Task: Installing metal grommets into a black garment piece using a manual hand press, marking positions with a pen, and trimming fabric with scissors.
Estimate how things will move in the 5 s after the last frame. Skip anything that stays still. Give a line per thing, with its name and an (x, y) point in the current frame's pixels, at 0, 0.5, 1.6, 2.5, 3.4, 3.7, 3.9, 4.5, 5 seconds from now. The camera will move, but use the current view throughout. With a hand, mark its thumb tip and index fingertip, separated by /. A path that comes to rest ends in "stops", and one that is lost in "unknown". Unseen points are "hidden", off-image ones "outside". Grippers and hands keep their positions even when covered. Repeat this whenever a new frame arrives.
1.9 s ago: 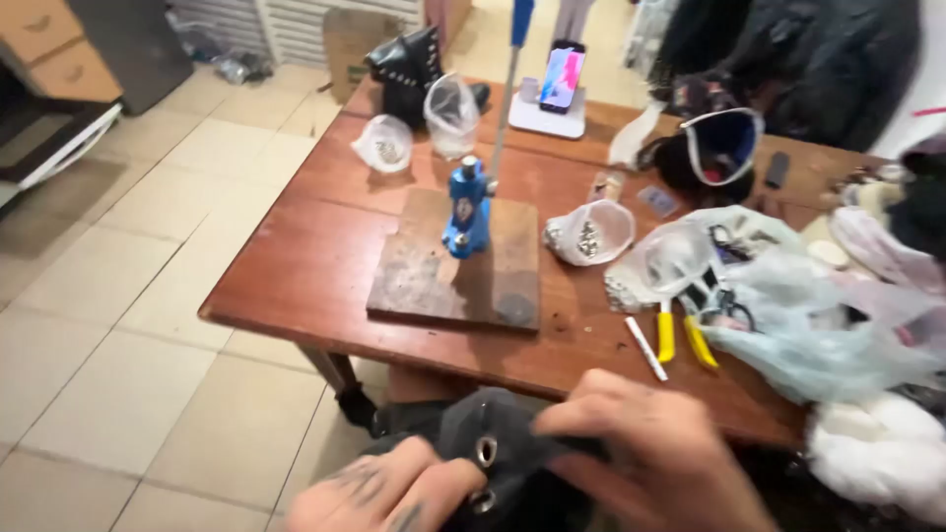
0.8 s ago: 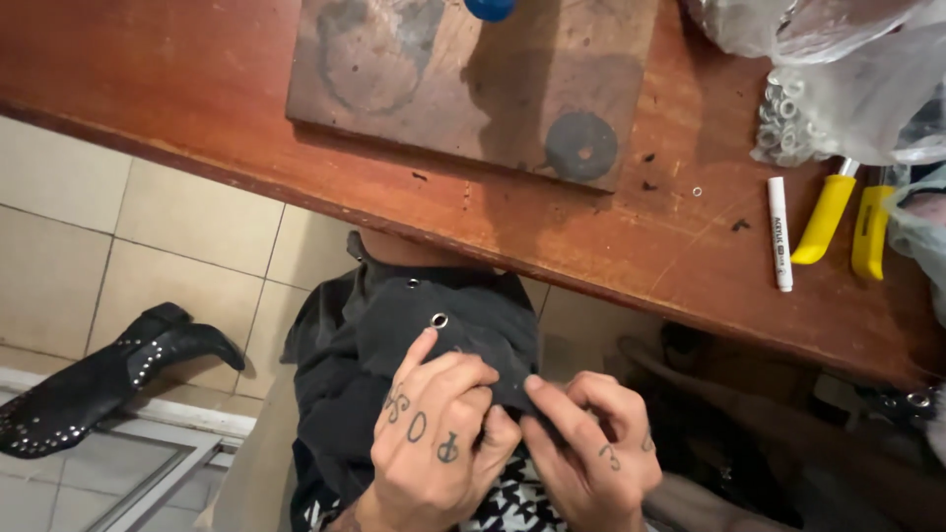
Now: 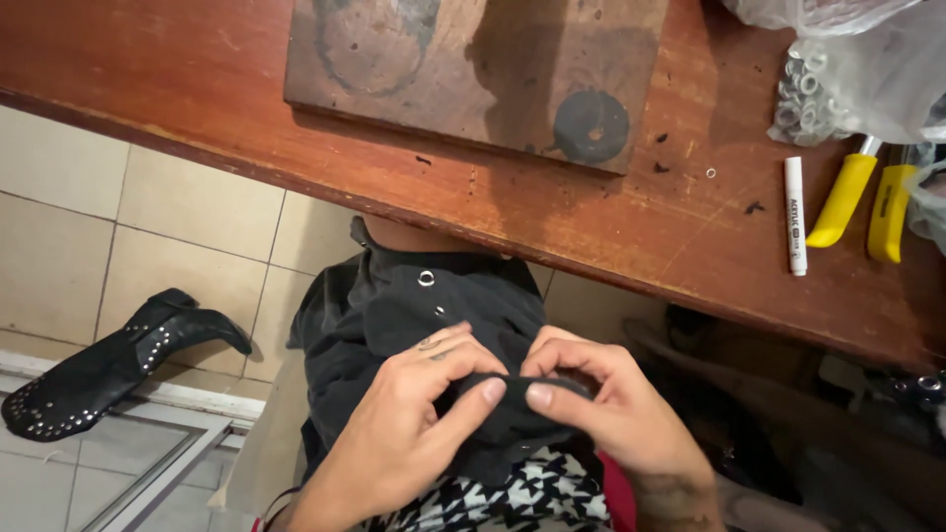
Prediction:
black garment with grommets: (421, 355) (413, 368) (427, 383) (400, 379) (414, 442) (448, 438) (448, 436) (456, 378) (456, 271)
left hand: (503, 395)/(495, 388) (489, 382)/(505, 375) (461, 350)/(483, 344) (462, 351)/(477, 347) (484, 345)/(494, 337) (498, 336)/(519, 328) (501, 329)/(521, 324) (507, 232)/(525, 226) outside
right hand: (530, 401)/(531, 396) (525, 382)/(522, 397) outside outside (494, 368)/(485, 337) (555, 322)/(537, 315) (557, 312)/(540, 316) (554, 217)/(537, 218) outside

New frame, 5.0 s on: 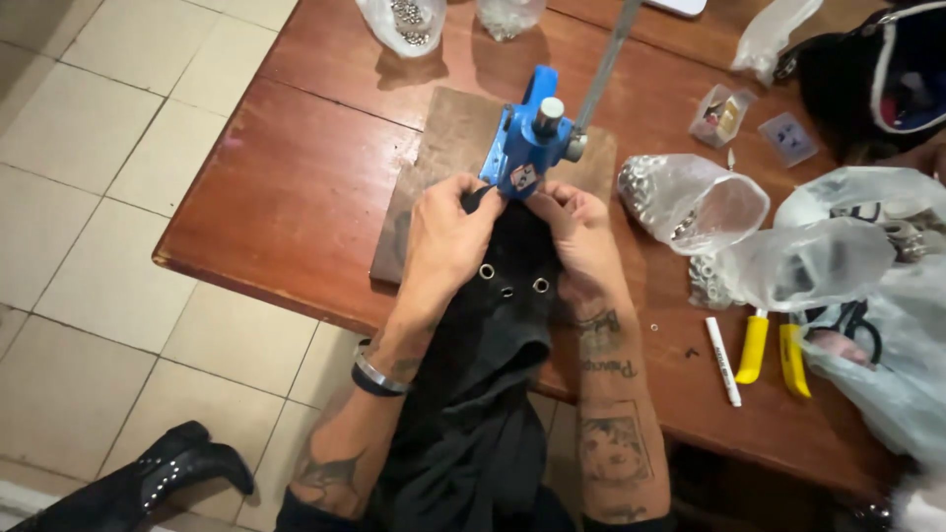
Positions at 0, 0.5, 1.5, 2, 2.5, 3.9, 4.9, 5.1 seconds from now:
black garment with grommets: (476, 377) (479, 359) (479, 345) (475, 345) (473, 351) (465, 383) (472, 394) (472, 394)
left hand: (499, 190)/(489, 199) (497, 187)/(488, 203) (500, 199)/(490, 152) (493, 199)/(499, 187) (513, 217)/(506, 184) (509, 221)/(511, 186) stops
right hand: (529, 196)/(526, 198) (530, 197)/(521, 193) (521, 207)/(526, 206) (535, 204)/(525, 197) (532, 202)/(526, 194) (547, 200)/(548, 199) (801, 253)/(809, 239) (781, 267)/(791, 250)

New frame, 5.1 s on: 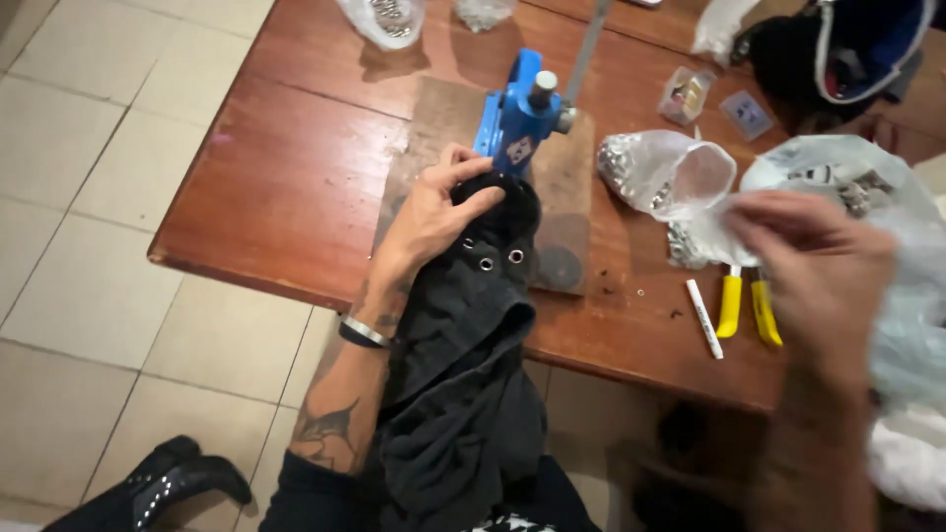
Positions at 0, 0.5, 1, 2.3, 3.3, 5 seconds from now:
black garment with grommets: (466, 362) (442, 358) (444, 371) (446, 355) (454, 341) (489, 200)
metal lever of the blue hand press: (588, 47) (588, 47) (588, 47) (588, 47) outside hidden
left hand: (497, 197)/(495, 165) (491, 202)/(493, 166) (492, 202)/(496, 170) (493, 204)/(499, 170) outside unknown
right hand: (733, 220)/(741, 204) (523, 175)/(539, 177) (507, 183)/(517, 169) (498, 191)/(499, 171) (500, 196)/(508, 170) (502, 177)/(525, 146)

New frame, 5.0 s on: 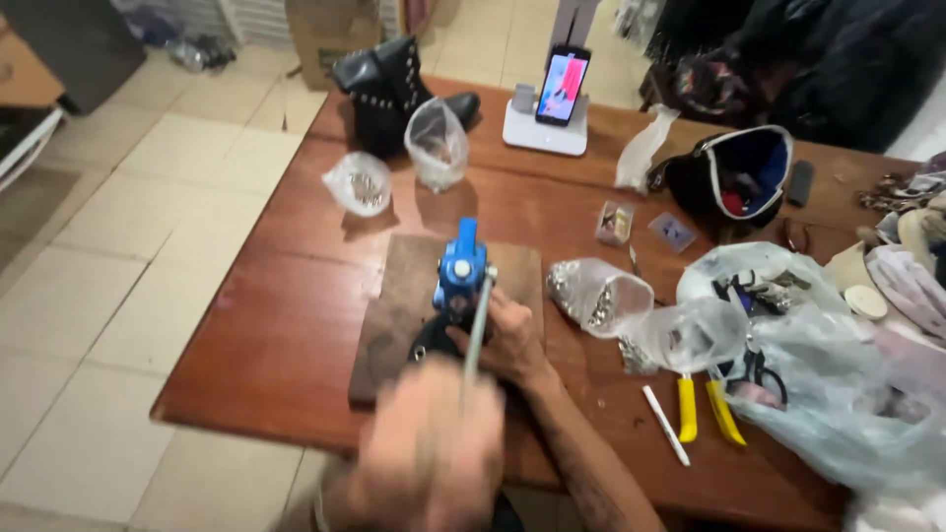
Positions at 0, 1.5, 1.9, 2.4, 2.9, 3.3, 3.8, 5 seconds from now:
black garment with grommets: (443, 355) outside outside outside outside outside outside outside
small metal grommet: hidden (447, 486) (471, 496) (456, 505) outside outside (402, 482) hidden
right hand: (453, 333)/(468, 307) (480, 473)/(487, 455) outside/(479, 522) (543, 519)/(549, 518) outside outside (426, 486)/(427, 471) unknown

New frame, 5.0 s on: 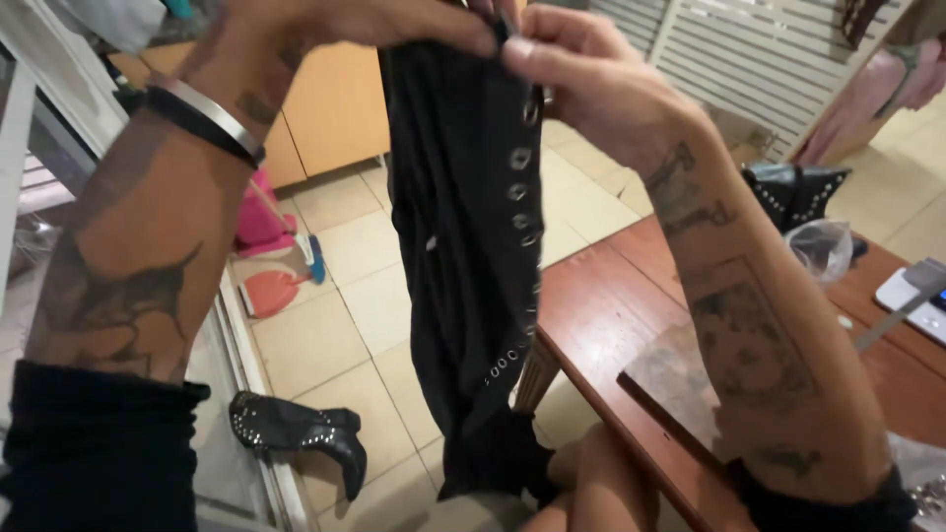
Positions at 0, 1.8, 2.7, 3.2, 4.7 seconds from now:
black garment with grommets: (466, 251) (448, 233) (504, 301) (709, 442) (524, 513)
left hand: (490, 44)/(502, 24) (276, 100)/(262, 100) (416, 202)/(440, 166) outside (522, 488)/(543, 480)
right hand: (525, 27)/(499, 37) (553, 106)/(553, 72) (642, 226)/(645, 228) outside/(864, 519) outside

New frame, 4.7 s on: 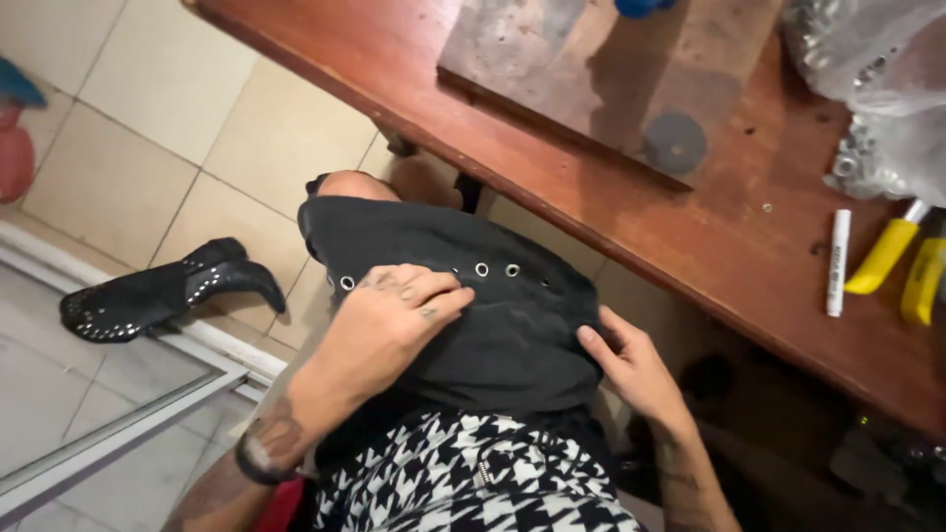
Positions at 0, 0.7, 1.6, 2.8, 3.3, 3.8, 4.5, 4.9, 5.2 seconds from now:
black garment with grommets: (473, 310) (474, 335) (476, 305) (582, 169) (593, 148) (602, 159) (613, 174) (598, 177) (583, 181)
left hand: (443, 321)/(466, 298) (436, 350)/(440, 332) (378, 267)/(365, 229) (483, 27)/(464, 25) (579, 105)/(613, 68) (581, 118)/(617, 83) (576, 169)/(605, 129) (571, 138)/(583, 97) (550, 161)/(555, 130)
right hand: (582, 333)/(569, 313) (527, 361)/(530, 346) (580, 323)/(575, 308) (793, 143)/(812, 138) (632, 201)/(655, 164) (679, 177)/(686, 127) (685, 214)/(717, 190) (693, 196)/(689, 162) (704, 192)/(688, 159)

